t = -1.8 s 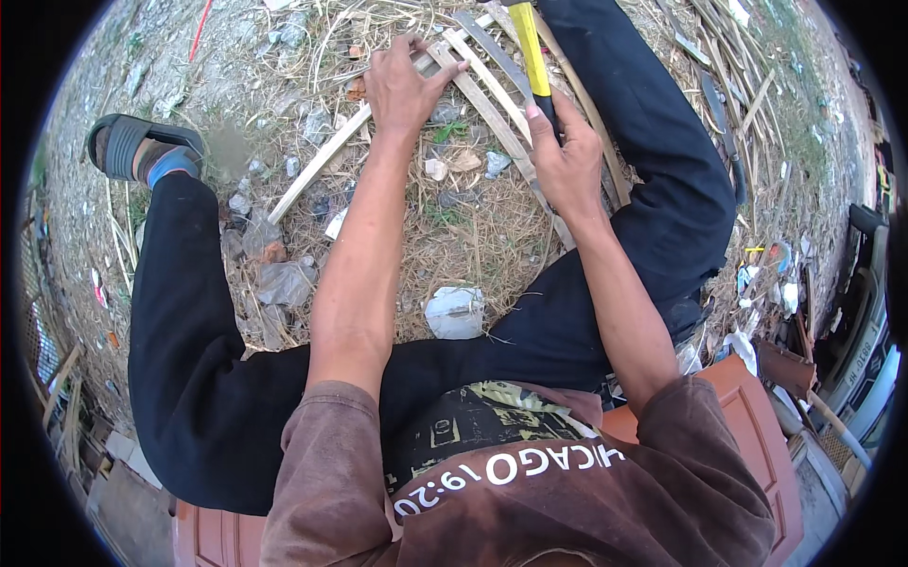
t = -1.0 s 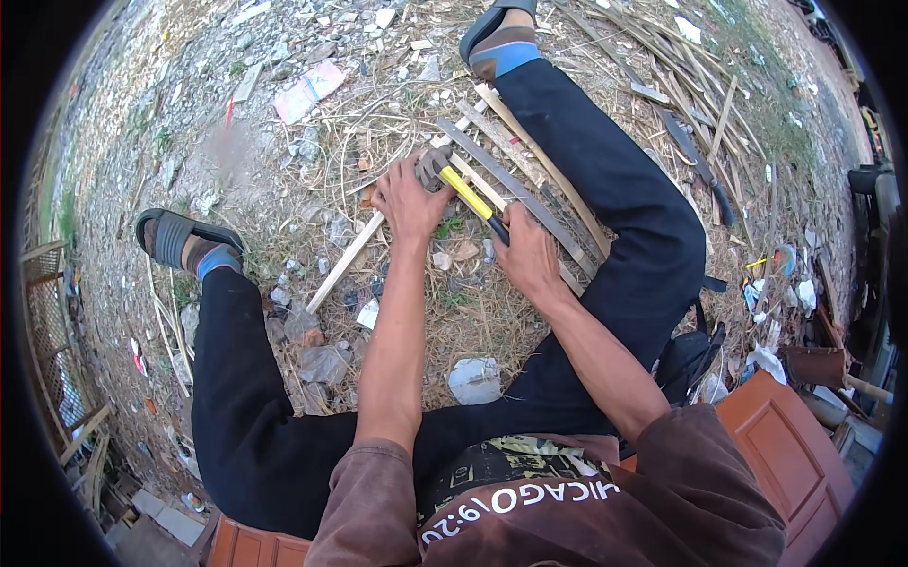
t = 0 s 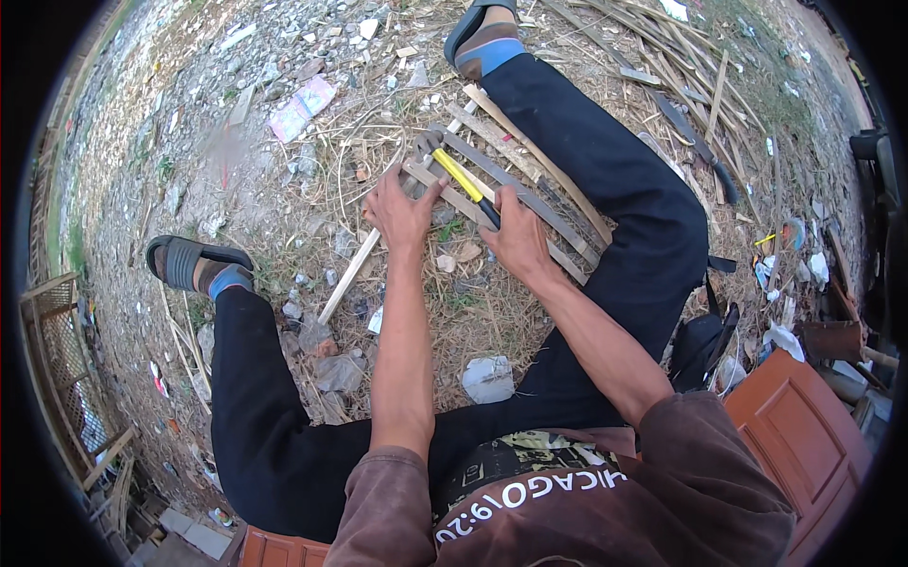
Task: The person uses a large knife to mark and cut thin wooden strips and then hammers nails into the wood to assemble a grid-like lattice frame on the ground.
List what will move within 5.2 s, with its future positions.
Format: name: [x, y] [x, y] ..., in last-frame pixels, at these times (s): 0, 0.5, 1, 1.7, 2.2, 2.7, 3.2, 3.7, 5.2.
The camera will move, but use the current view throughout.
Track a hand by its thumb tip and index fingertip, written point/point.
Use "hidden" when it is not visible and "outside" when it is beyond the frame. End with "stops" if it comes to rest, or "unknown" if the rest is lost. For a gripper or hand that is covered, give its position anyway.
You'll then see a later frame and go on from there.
claw hammer with yellow and black handle: [460, 177] [465, 172] [501, 158] [497, 173] [494, 181] [491, 180] [489, 182] [556, 139] [483, 171]
right hand: [487, 228]/[503, 204] [487, 230]/[505, 203] [508, 223]/[525, 189] [507, 238]/[524, 212] [509, 244]/[523, 221] [507, 241]/[521, 218] [504, 235]/[523, 221] [552, 178]/[552, 190] [502, 210]/[510, 205]

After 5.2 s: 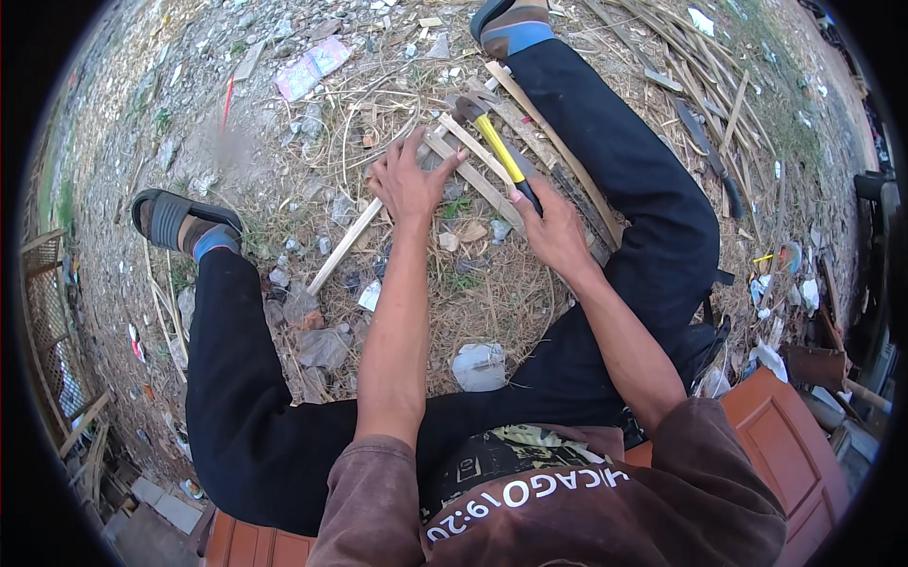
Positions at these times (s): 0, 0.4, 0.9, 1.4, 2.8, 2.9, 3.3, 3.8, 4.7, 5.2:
claw hammer with yellow and black handle: [499, 150] [492, 159] [490, 163] [486, 162] [482, 142] [473, 157] [470, 158] [496, 120] [469, 163] [482, 139]
left hand: [465, 159]/[419, 133] [464, 159]/[418, 134] [462, 159]/[416, 135] [462, 158]/[417, 135] [466, 158]/[418, 134] [468, 157]/[409, 134] [469, 153]/[395, 137] [468, 155]/[396, 141] [467, 156]/[400, 144] [465, 159]/[401, 146]
right hand: [515, 192]/[523, 189] [510, 202]/[516, 195] [511, 220]/[522, 195] [507, 217]/[520, 195] [499, 189]/[504, 176] [498, 194]/[504, 182] [495, 190]/[499, 175] [506, 174]/[511, 162] [496, 191]/[501, 183] [495, 191]/[500, 185]

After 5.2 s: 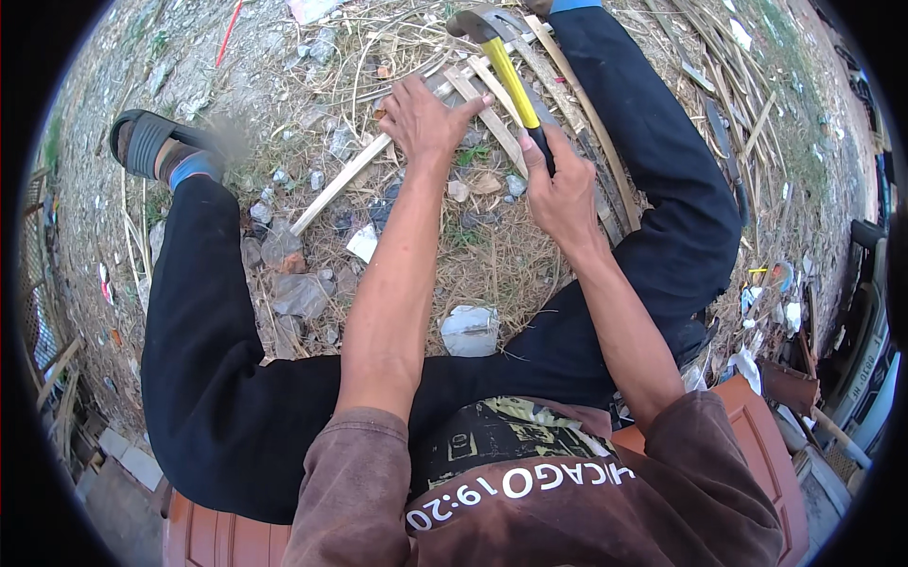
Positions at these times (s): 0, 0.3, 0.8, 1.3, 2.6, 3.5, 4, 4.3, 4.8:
claw hammer with yellow and black handle: [515, 88] [520, 95] [506, 101] [541, 102] [516, 131] [508, 132] [518, 120] [514, 118] [515, 131]
wooden slat lattice frame: [505, 99] [507, 102] [522, 106] [506, 110] [527, 122] [524, 131] [527, 132] [528, 133] [531, 140]
left hand: [485, 108]/[416, 84] [486, 109]/[417, 85] [481, 108]/[419, 87] [442, 109]/[421, 92] [454, 125]/[437, 115] stops
right hand: [521, 144]/[526, 140] [521, 149]/[525, 144] [517, 149]/[523, 144] [541, 148]/[543, 153] [534, 177]/[540, 178] [518, 174]/[529, 178] [511, 172]/[521, 177] [510, 178]/[521, 185] [523, 172]/[533, 179]

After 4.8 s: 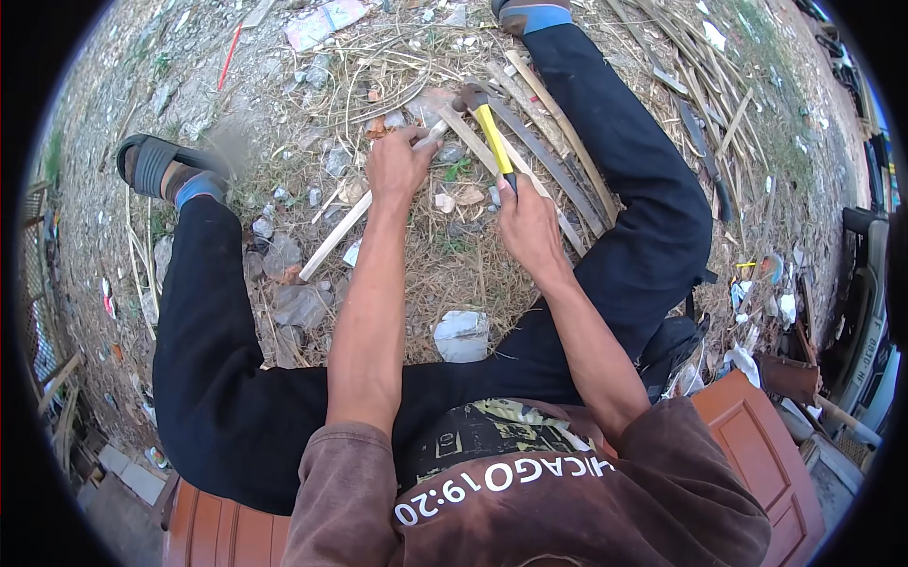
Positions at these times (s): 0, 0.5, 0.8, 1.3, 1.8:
claw hammer with yellow and black handle: [494, 140] [484, 138] [544, 117] [585, 124] [616, 131]
wooden slat lattice frame: [511, 149] [502, 144] [490, 133] [447, 58] hidden
left hand: [438, 138]/[420, 130] [435, 138]/[418, 131] [423, 136]/[407, 127] [347, 40]/[329, 35] unknown
right hand: [502, 178]/[512, 184] [496, 177]/[505, 185] [533, 164]/[531, 177] [559, 169]/[557, 188] [569, 179]/[574, 192]

